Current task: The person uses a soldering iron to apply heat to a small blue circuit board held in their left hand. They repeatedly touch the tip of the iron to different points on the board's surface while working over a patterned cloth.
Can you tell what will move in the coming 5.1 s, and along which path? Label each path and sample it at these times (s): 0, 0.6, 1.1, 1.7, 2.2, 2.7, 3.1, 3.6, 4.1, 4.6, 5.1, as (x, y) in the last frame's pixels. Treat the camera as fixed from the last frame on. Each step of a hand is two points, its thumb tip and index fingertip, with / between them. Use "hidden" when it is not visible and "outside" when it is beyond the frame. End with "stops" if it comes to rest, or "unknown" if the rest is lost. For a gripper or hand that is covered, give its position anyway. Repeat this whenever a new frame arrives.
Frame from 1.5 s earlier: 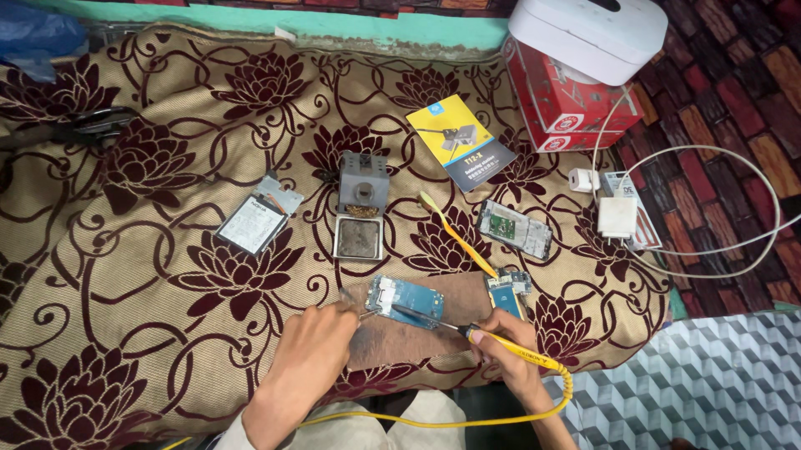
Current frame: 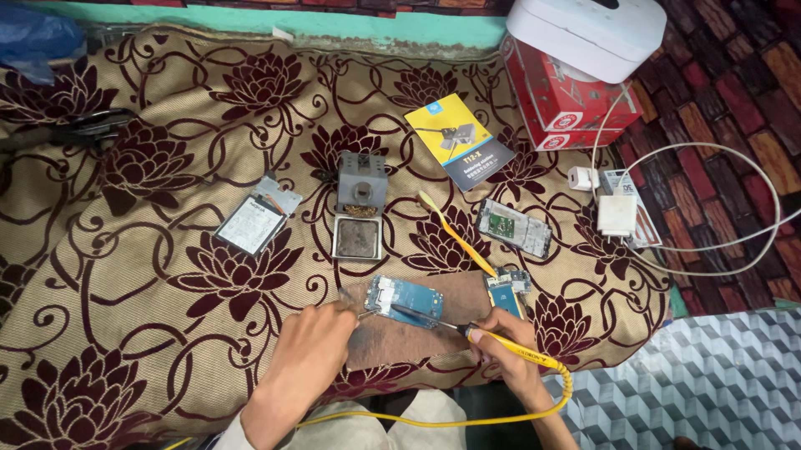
yellow soldering iron: (494, 340) (492, 342) (499, 338) (493, 343) (492, 343) (490, 334) (490, 334) (494, 330) (493, 333) (492, 331) (494, 321)
right hand: (476, 333)/(483, 342) (476, 335)/(480, 341) (481, 333)/(488, 338) (474, 337)/(481, 345) (474, 338)/(479, 343) (469, 328)/(476, 336) (467, 328)/(475, 330) (474, 324)/(480, 330) (471, 329)/(481, 334) (471, 327)/(481, 332) (470, 319)/(485, 325)

